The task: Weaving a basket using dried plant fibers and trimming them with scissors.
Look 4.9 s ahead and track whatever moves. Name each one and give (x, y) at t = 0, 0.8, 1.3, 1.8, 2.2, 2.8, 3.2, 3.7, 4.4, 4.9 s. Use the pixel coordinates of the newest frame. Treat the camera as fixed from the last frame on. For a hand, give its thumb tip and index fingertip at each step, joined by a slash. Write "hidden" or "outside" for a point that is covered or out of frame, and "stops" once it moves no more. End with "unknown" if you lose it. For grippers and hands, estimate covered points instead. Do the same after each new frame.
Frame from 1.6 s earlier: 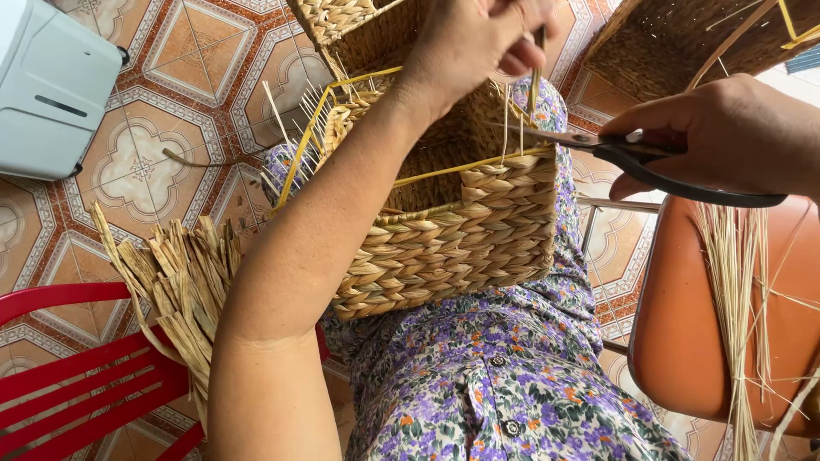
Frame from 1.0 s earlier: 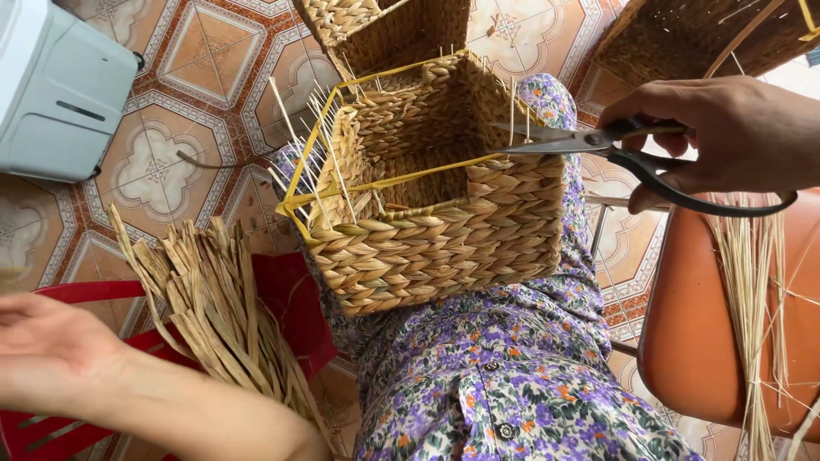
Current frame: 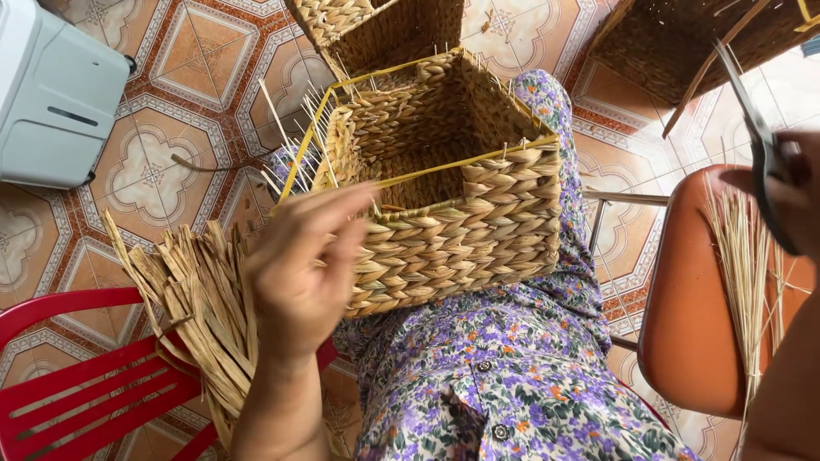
woven basket with yellow wire frame: (429, 190) (425, 183) (433, 178) (429, 186) (448, 187) (460, 187) (423, 194) (371, 221) (484, 172) (482, 167)
left hand: (356, 212)/(355, 196) (507, 153)/(504, 143) (533, 162)/(512, 156) (538, 173)/(530, 147) (564, 188)/(535, 182) (547, 216)/(532, 180) (492, 224)/(480, 216) (133, 297)/(192, 288) (157, 135)/(176, 145) (231, 122)/(227, 106)

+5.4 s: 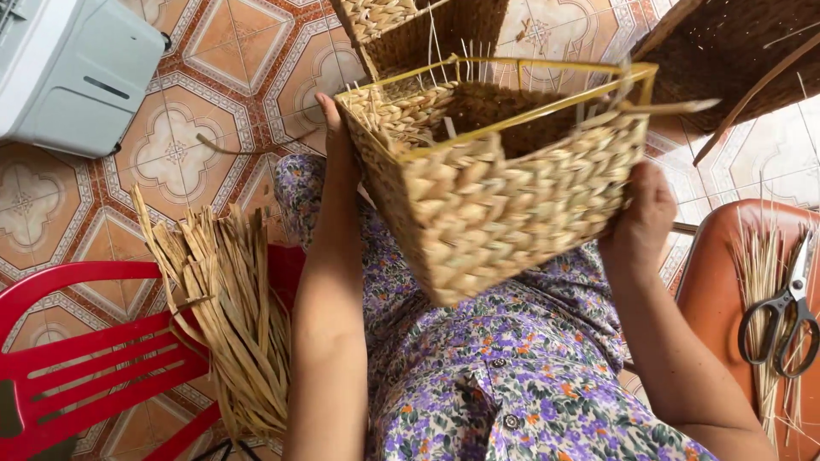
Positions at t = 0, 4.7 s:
woven basket with yellow wire frame: (493, 173) (408, 188)
left hand: (315, 92)/(354, 93) (433, 218)/(424, 204)
right hand: (652, 168)/(630, 169) (728, 270)/(710, 264)

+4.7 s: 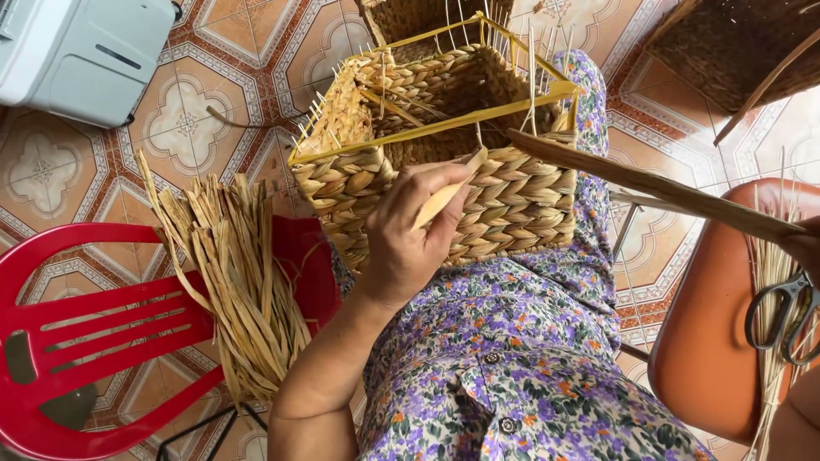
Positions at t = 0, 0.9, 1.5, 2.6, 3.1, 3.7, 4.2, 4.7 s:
long dried fiber strand: (666, 190) (625, 174) (641, 169) (662, 187) (678, 198) (646, 213) (584, 220) (611, 228)
left hand: (466, 186)/(459, 170) (443, 155)/(433, 161) (439, 189)/(406, 186) (526, 205)/(520, 186) (486, 162)/(494, 147) (486, 160)/(485, 148) (514, 153)/(527, 140) (506, 136)/(509, 124)
right hand: (777, 250)/(756, 245) (558, 159)/(567, 149) (542, 162)/(560, 147) (549, 213)/(554, 197) (607, 209)/(598, 187) (518, 185)/(513, 186) (561, 161)/(576, 140) (555, 227)/(570, 210)

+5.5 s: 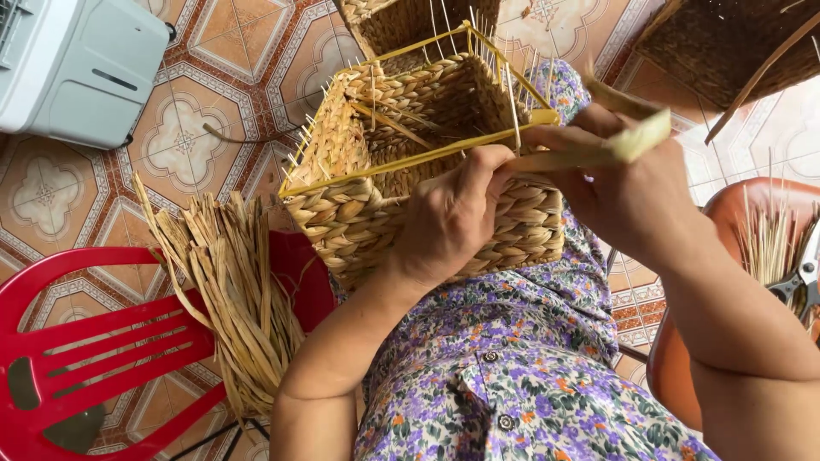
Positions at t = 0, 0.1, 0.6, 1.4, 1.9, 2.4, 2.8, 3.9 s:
long dried fiber strand: (634, 141) (639, 157) (587, 133) (608, 130) (542, 135) (568, 127) (574, 116) (594, 129)
left hand: (504, 166)/(504, 154) (502, 163)/(499, 151) (532, 149)/(527, 145) (518, 153)/(514, 118) (545, 198)/(529, 182) (538, 157)/(525, 139) (519, 144)/(523, 122) (538, 135)/(575, 77)
right hand: (546, 158)/(543, 138) (527, 162)/(525, 145) (584, 160)/(596, 108) (571, 217)/(574, 191) (538, 171)/(544, 151) (563, 125)/(568, 115) (587, 113)/(601, 99) (629, 135)/(637, 124)

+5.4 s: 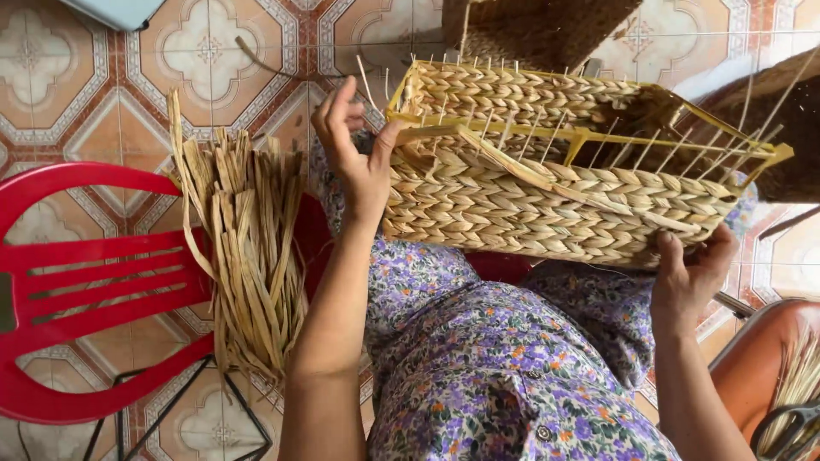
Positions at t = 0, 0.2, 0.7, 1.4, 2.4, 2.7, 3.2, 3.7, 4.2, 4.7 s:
woven basket with yellow wire frame: (564, 166) (562, 160) (554, 159) (556, 158) (560, 157) (564, 158) (562, 158) (566, 157) (553, 157) (521, 165)
long dried fiber strand: (551, 183) (549, 172) (544, 175) (526, 86) (514, 171) (526, 169) (569, 168) (595, 119) (423, 224) (415, 193)
left hand: (395, 121)/(355, 85) (405, 130)/(397, 106) (408, 123)/(401, 116) (400, 114)/(401, 109) (418, 105)/(429, 108) (416, 107)/(427, 114) (438, 134)/(441, 126) (419, 119)/(421, 108) (394, 140)/(395, 129) (361, 160)/(361, 136)
right hand: (669, 233)/(702, 223) (677, 227)/(716, 207) (479, 232)/(467, 209) (445, 132)/(443, 100) (503, 153)/(514, 152) (492, 169)/(503, 159) (458, 136)/(463, 127) (474, 97)/(488, 98) (443, 155)/(450, 132) (456, 124)/(470, 129)

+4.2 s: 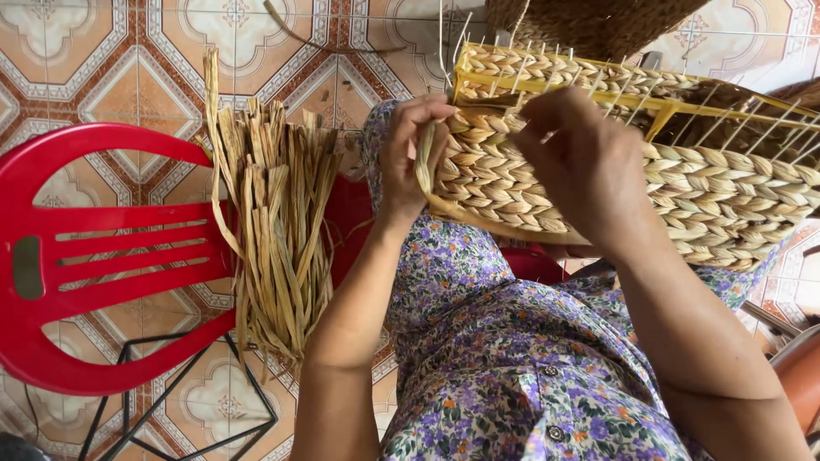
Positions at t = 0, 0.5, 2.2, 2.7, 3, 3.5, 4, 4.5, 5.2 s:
woven basket with yellow wire frame: (621, 160) (582, 165) (635, 150) (629, 152) (631, 153) (638, 150) (642, 144) (638, 152) (644, 154)
long dried fiber strand: (468, 218) (463, 185) (468, 171) (466, 177) (462, 177) (456, 184) (451, 180) (647, 83) (617, 111)
long dried fiber strand: hidden hidden hidden (702, 192) (690, 188) (677, 177) (681, 177) (683, 190) (652, 215)
left hand: (447, 126)/(450, 116) (408, 145)/(412, 120) (469, 90)/(471, 84) (470, 96)/(477, 89) (473, 101)/(478, 92) (471, 94)/(476, 96) (440, 88)/(456, 82) (453, 87)/(481, 84) (486, 95)/(485, 87)
right hand: (510, 149)/(521, 125) (516, 116)/(530, 122) (676, 226)/(716, 210) (492, 99)/(513, 96) (489, 94)/(505, 100) (486, 95)/(499, 85) (491, 133)/(482, 113) (562, 83)/(544, 89) (516, 93)/(529, 97)

